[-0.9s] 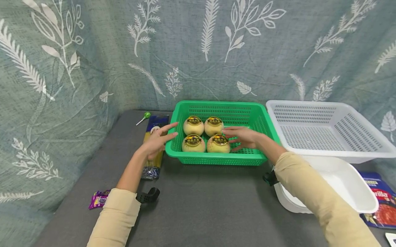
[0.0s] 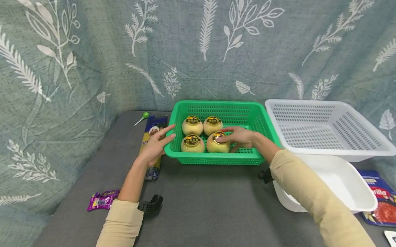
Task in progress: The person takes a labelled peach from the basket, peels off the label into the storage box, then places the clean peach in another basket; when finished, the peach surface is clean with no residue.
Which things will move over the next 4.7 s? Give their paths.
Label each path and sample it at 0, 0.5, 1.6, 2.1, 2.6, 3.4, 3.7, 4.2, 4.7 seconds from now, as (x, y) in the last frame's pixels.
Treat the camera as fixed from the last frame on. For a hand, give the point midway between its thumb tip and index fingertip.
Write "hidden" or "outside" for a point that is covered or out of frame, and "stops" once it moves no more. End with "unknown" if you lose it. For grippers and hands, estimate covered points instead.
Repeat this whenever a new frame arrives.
yellow-pink peach: (218, 143) (226, 116) (225, 196) stops
round black and gold label: (219, 137) (234, 108) (227, 191) (227, 191) (228, 189) (228, 188) (228, 188) (229, 188) (258, 167)
left hand: (167, 129) (168, 129) (166, 128) (171, 119) (214, 170) (218, 187) stops
right hand: (210, 134) (220, 108) (215, 184) (215, 184) (216, 181) (223, 171) (224, 177) (223, 181) (253, 162)

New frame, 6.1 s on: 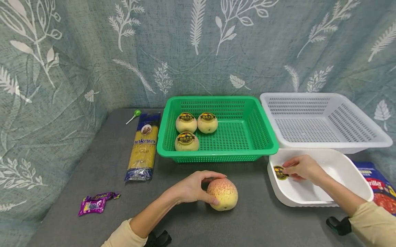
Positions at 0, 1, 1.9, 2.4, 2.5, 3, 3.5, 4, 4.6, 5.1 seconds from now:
yellow-pink peach: (222, 194) (222, 194) (222, 194) (222, 194) (222, 194) (222, 194) (222, 194) (226, 191) (285, 128) (296, 122)
left hand: (214, 187) (214, 187) (214, 187) (195, 156) (183, 146) (149, 127) (159, 132) stops
right hand: (272, 170) (245, 170) (212, 182) (212, 183) (212, 183) (212, 183) (212, 183) (217, 179) (275, 122) (285, 114)

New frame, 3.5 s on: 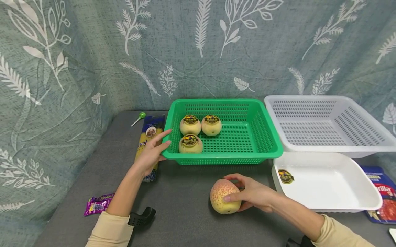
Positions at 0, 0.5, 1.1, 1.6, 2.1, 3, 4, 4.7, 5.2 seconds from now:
yellow-pink peach: (225, 197) (229, 194) (289, 131) (300, 124) (293, 127) (286, 125) stops
right hand: (215, 185) (220, 181) (280, 125) (290, 117) (281, 121) (282, 116) (267, 111) (210, 126) (191, 128)

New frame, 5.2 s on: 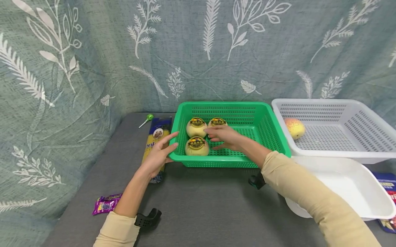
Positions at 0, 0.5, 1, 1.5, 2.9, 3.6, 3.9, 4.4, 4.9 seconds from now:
yellow-pink peach: (197, 148) (197, 148) (196, 147) (197, 146) (231, 203) stops
round black and gold label: (196, 143) (196, 143) (195, 144) (195, 142) (231, 200) (230, 199) stops
left hand: (171, 137) (171, 137) (171, 137) (171, 137) (171, 136) (180, 138) (211, 169) (220, 192) (221, 192)
right hand: (198, 129) (187, 137) (188, 140) (189, 137) (220, 190) (221, 188) (221, 187) (222, 185) (229, 181)

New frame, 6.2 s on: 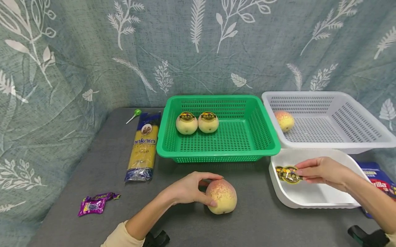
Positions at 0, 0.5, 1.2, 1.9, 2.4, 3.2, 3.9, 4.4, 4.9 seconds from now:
yellow-pink peach: (221, 197) (221, 197) (221, 197) (221, 198) (221, 197) (221, 197) (221, 198) (268, 140) (299, 124)
round black and gold label: (291, 175) (290, 190) stops
left hand: (211, 189) (211, 188) (211, 188) (212, 188) (209, 185) (146, 128) (159, 135) stops
right hand: (284, 170) (280, 186) (278, 161) (223, 177) (213, 185) (212, 186) (213, 186) (262, 133) (291, 117)

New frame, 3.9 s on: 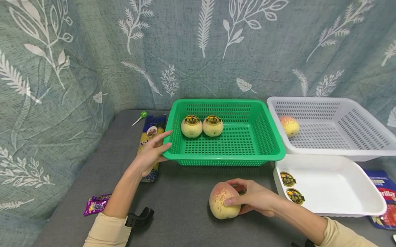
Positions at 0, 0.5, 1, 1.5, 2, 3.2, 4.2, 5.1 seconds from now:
yellow-pink peach: (225, 201) (273, 144) (304, 129) (299, 140) stops
right hand: (217, 188) (267, 137) (296, 122) (287, 134) (285, 134) (258, 84) (204, 115) (205, 117)

